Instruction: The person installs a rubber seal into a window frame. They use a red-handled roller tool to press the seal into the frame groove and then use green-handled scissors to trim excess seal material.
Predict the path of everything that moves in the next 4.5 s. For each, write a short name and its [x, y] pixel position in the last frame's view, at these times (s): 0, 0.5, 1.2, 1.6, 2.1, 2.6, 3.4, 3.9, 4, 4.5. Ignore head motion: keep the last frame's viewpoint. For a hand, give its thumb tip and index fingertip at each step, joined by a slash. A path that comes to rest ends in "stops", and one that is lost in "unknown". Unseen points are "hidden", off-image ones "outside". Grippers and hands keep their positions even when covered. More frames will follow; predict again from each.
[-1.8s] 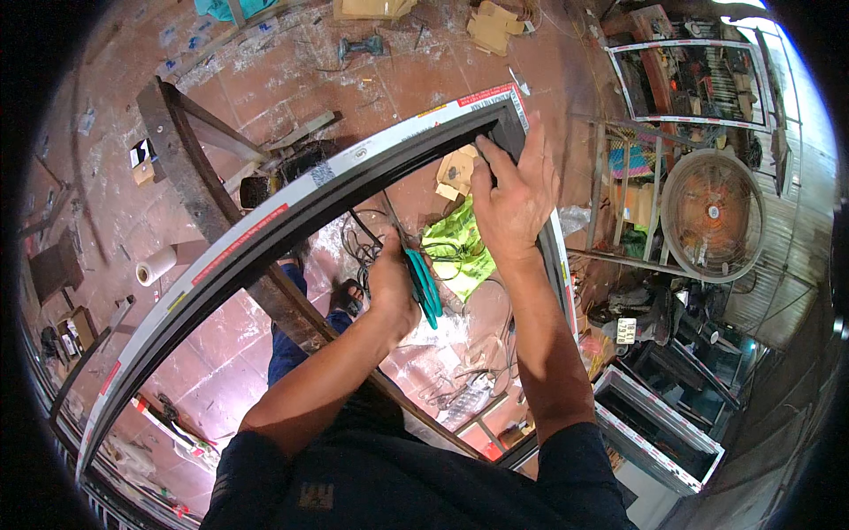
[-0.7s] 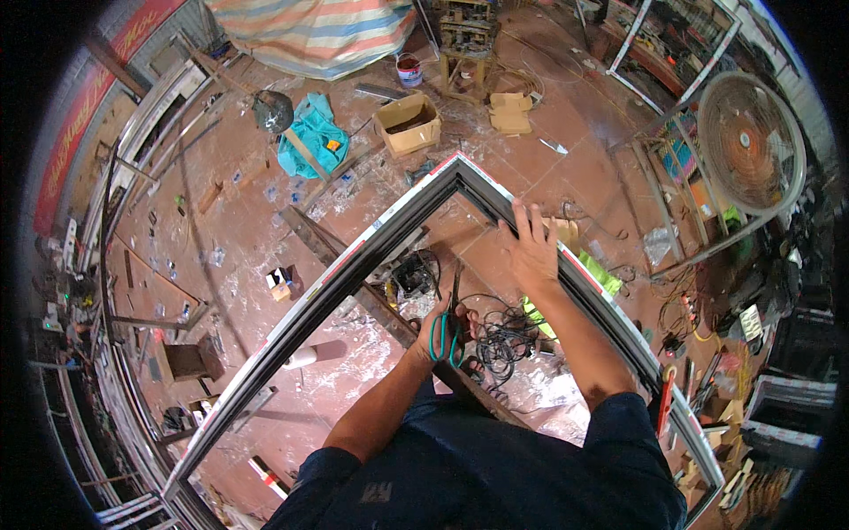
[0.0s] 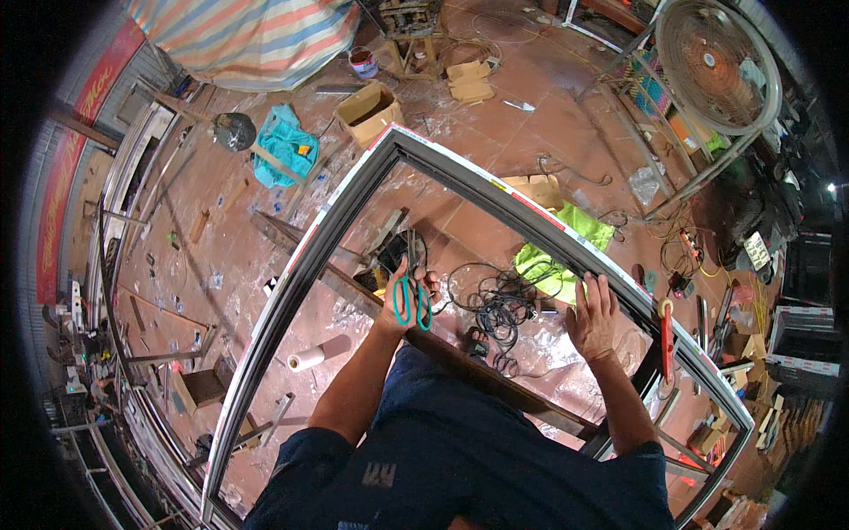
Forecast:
green-handled scissors: [411, 281] [415, 284] [429, 293] [417, 294] [396, 279] [399, 279] [448, 297] [438, 328] [446, 324] [404, 318]
black rubber seal strip: [497, 302] [470, 295] [416, 265] [453, 295] [502, 305] [531, 312] [507, 323] [402, 351] [357, 351] [306, 370]
left hand: [399, 257]/[415, 278] [406, 265]/[418, 279] [419, 269]/[431, 286] [411, 266]/[421, 282] [388, 261]/[403, 274] [394, 262]/[405, 273] [435, 277]/[448, 294] [351, 314]/[372, 312] [284, 328]/[312, 323] [248, 366]/[256, 358]
right hand: [574, 306]/[581, 280] [545, 303]/[552, 272] [407, 214]/[405, 178] [401, 192]/[395, 166] [513, 271]/[516, 237] [607, 337]/[619, 319] [535, 325]/[529, 313] [440, 351]/[440, 347] [447, 344]/[444, 343] [391, 338]/[405, 341]

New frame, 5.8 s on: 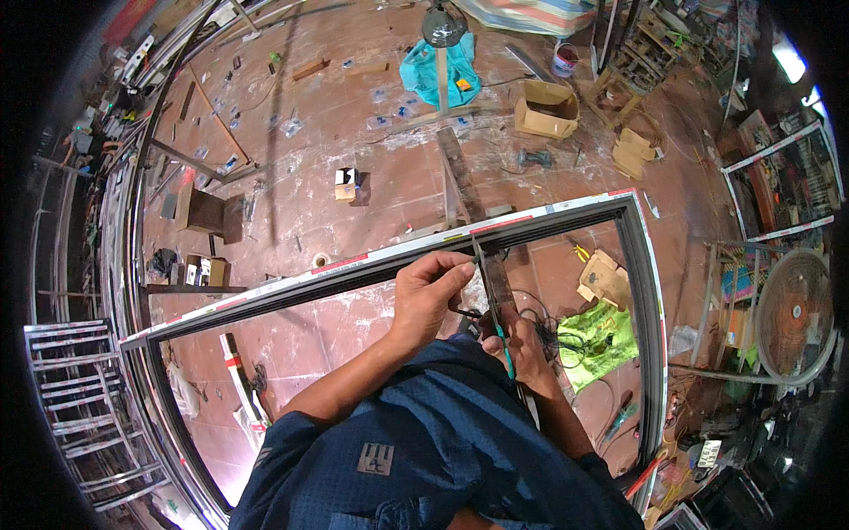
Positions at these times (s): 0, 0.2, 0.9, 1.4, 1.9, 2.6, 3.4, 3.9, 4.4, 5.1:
green-handled scissors: [494, 311] [495, 308] [494, 309] [487, 306] [487, 304] [524, 296] [535, 334] [530, 321] [628, 441] outside
black rubber seal strip: [464, 313] [466, 312] [463, 310] [458, 312] [459, 312] [469, 314] [508, 283] [557, 339] [432, 340] [456, 347]
left hand: [468, 267]/[471, 264] [468, 265]/[472, 263] [466, 271]/[464, 266] [455, 263]/[459, 261] [455, 258]/[458, 259] [456, 253]/[460, 257] [464, 345]/[463, 334] [461, 357]/[459, 356] [402, 328]/[402, 326] [380, 325]/[383, 319]
right hand: [483, 345]/[487, 324] [487, 342]/[487, 321] [500, 344]/[474, 325] [476, 339]/[484, 313] [474, 336]/[487, 314] [492, 316]/[500, 302] [519, 341]/[529, 334] [521, 338]/[533, 337] [612, 449]/[626, 458] outside

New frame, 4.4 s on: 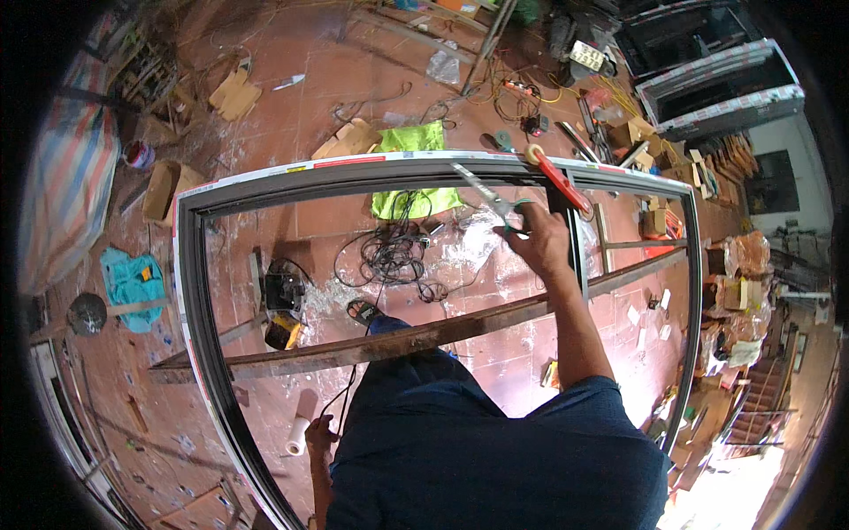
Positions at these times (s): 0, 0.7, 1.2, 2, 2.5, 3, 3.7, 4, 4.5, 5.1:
green-handled scissors: [497, 204] [622, 277] [610, 269] [479, 149] [203, 223] [188, 216] [564, 184] [549, 178] [573, 207] [573, 207]
red-handled roller tool: [560, 182] [560, 182] [560, 182] [495, 157] [217, 209] [194, 213] stops
black rubber seal strip: [348, 391] [369, 353] [341, 376] [370, 353] [353, 405] [360, 420] [342, 386] [333, 418] [335, 499] outside
left hand: [331, 421]/[330, 418] [339, 426]/[334, 420] [320, 414]/[315, 408] [338, 423]/[338, 421] [353, 423]/[350, 419] [357, 429]/[366, 429] [315, 418]/[324, 420] [302, 450]/[315, 448] outside outside
right hand: [498, 232]/[520, 212] [611, 284]/[614, 294] [602, 284]/[604, 289] [496, 168]/[507, 148] [237, 199]/[220, 184] [213, 204]/[201, 180] [569, 207]/[580, 195] [546, 200]/[554, 185] [365, 384]/[364, 373] outside

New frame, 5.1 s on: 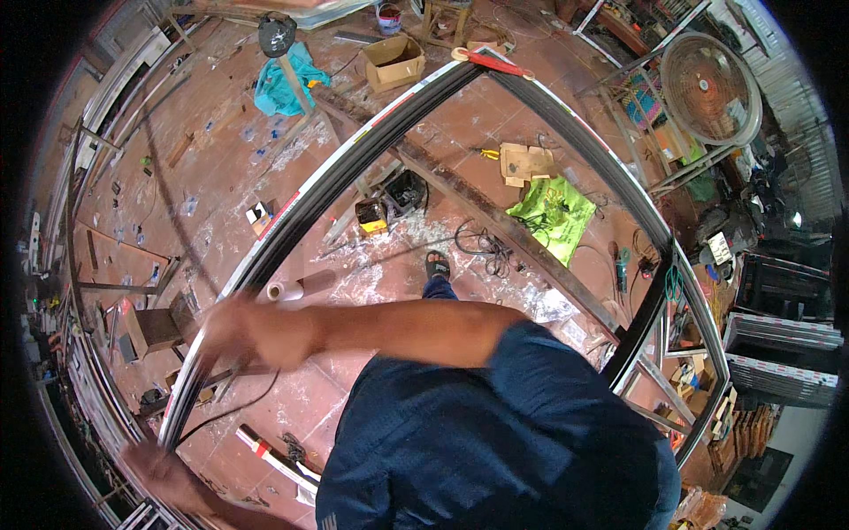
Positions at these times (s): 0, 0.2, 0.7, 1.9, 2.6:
black rubber seal strip: [245, 401] [251, 354] [277, 248] [298, 332] [327, 309]
left hand: [166, 414]/[175, 401] [293, 343]/[305, 340] [284, 354]/[291, 346] [299, 369]/[291, 364] [315, 339]/[315, 325]
right hand: [232, 370]/[225, 365] [131, 508]/[131, 487] [274, 58]/[282, 72] [320, 384]/[308, 368] [352, 286]/[348, 281]

